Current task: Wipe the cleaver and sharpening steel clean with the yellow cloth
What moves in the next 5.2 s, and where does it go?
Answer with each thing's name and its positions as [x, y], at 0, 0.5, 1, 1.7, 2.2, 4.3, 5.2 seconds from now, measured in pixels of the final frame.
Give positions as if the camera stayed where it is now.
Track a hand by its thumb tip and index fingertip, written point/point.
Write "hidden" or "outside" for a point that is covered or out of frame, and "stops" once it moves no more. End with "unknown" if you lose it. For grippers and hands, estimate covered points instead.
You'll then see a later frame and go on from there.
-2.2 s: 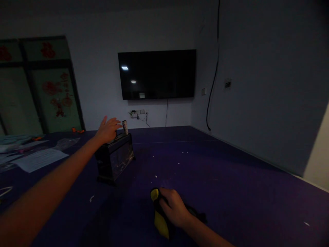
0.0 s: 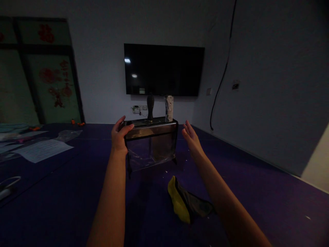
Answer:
black-handled sharpening steel: [150, 108] [175, 114] [205, 112] [211, 126] [214, 126] stops
black knife holder: [152, 144] [176, 150] [201, 144] [210, 152] [216, 154] stops
cleaver with patterned handle: [169, 110] [197, 116] [220, 118] [217, 131] [220, 131] stops
left hand: [132, 126]/[126, 117] [155, 128]/[151, 121] [144, 122]/[147, 121] [143, 121]/[148, 125] [145, 124]/[143, 128] [154, 128]/[155, 134] [203, 149]/[190, 166]
right hand: [182, 131]/[185, 122] [203, 132]/[199, 120] [217, 135]/[232, 129] [214, 143]/[235, 144] [206, 135]/[223, 127] [232, 131]/[230, 135] [184, 132]/[171, 145]

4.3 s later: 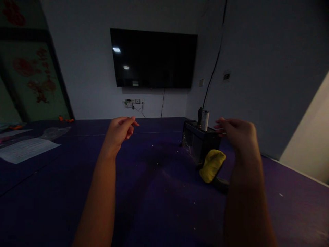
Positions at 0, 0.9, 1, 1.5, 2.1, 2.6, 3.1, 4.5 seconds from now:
left hand: [136, 119]/[138, 126] [185, 138]/[173, 156] [185, 138]/[172, 155] [183, 137]/[171, 155] [172, 127]/[174, 149] [107, 116]/[116, 116] [99, 110]/[111, 113] [93, 109]/[107, 114]
right hand: [218, 119]/[216, 124] [166, 122]/[153, 136] [167, 122]/[154, 136] [166, 122]/[152, 136] [162, 126]/[148, 135] [179, 121]/[177, 122] [206, 122]/[227, 116] [201, 128]/[223, 130]

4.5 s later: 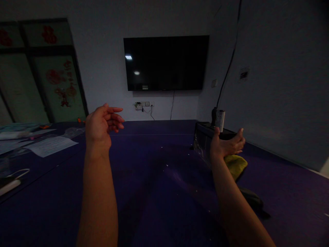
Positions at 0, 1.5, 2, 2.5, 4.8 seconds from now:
black-handled sharpening steel: [214, 117] [170, 102] [151, 102] [129, 113] [127, 117]
black knife holder: [210, 145] [168, 142] [150, 137] [131, 141] [127, 145]
cleaver with patterned handle: [220, 121] [193, 104] [166, 104] [139, 112] [138, 108]
yellow and gray cloth: [237, 176] [237, 176] [237, 176] [228, 178] [187, 211]
right hand: [216, 129]/[242, 130] [196, 115]/[197, 109] [188, 123]/[195, 116] [217, 162]/[216, 155] [175, 171]/[170, 180]

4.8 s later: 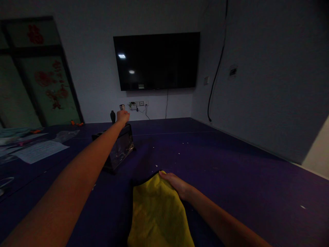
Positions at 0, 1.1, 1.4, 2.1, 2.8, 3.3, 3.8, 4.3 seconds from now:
cleaver with patterned handle: [123, 110] [155, 174] [161, 168] [150, 176] [143, 173] [144, 172] stops
yellow and gray cloth: [158, 214] [164, 228] [164, 222] [153, 230] [157, 195] [156, 200] stops
left hand: [130, 111]/[130, 113] [163, 214]/[174, 217] [159, 194]/[161, 188] [155, 192]/[160, 198] [152, 195]/[152, 195] [153, 195]/[153, 192] [153, 197]/[153, 195] [153, 198]/[153, 197]
right hand: [159, 172]/[154, 181] [160, 171]/[157, 180] [162, 168]/[161, 172] [163, 166]/[161, 178] [186, 154]/[187, 167] [159, 182]/[156, 177] [160, 179]/[161, 181] [159, 180]/[161, 184]

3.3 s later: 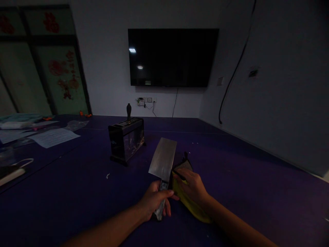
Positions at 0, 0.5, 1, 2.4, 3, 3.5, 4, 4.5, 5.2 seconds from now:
yellow and gray cloth: [189, 194] [188, 194] [189, 193] [187, 196] [187, 197] [186, 198] [189, 204] [187, 202] [189, 195]
left hand: [173, 190]/[170, 187] [172, 192]/[171, 190] [173, 193]/[171, 191] [173, 197]/[171, 192] [171, 195]/[169, 189] [170, 196]/[169, 187] [169, 194]/[168, 187] [170, 194]/[168, 190] [172, 199]/[171, 193]
right hand: [177, 178]/[173, 173] [178, 175]/[178, 177] [179, 176]/[179, 180] [181, 182]/[171, 169] [177, 192]/[164, 184] [174, 193]/[164, 181] [174, 192]/[163, 180] [180, 188]/[165, 176] [184, 178]/[173, 164]

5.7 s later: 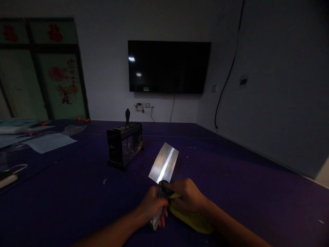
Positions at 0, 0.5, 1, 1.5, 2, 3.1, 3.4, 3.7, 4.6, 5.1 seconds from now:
cleaver with patterned handle: [163, 171] [163, 172] [166, 174] [167, 175] [167, 175] [166, 175] [166, 176] [167, 176] [168, 176] [169, 179]
yellow and gray cloth: [186, 211] [186, 204] [188, 198] [191, 195] [190, 196] [189, 195] [191, 189] [192, 189] [189, 196] [194, 190]
left hand: [169, 205]/[170, 204] [169, 206]/[168, 197] [168, 209]/[169, 200] [170, 210]/[170, 202] [172, 207]/[170, 203] [175, 211]/[168, 200] [174, 213]/[168, 202] [173, 213]/[168, 202] [174, 212]/[168, 202] [173, 217]/[169, 205]
right hand: [175, 198]/[162, 185] [180, 190]/[167, 178] [182, 183]/[173, 171] [183, 175]/[177, 164] [182, 177]/[177, 166] [183, 177]/[176, 165] [189, 169]/[183, 158] [189, 167]/[185, 156] [182, 179]/[173, 169] [189, 168]/[185, 159]

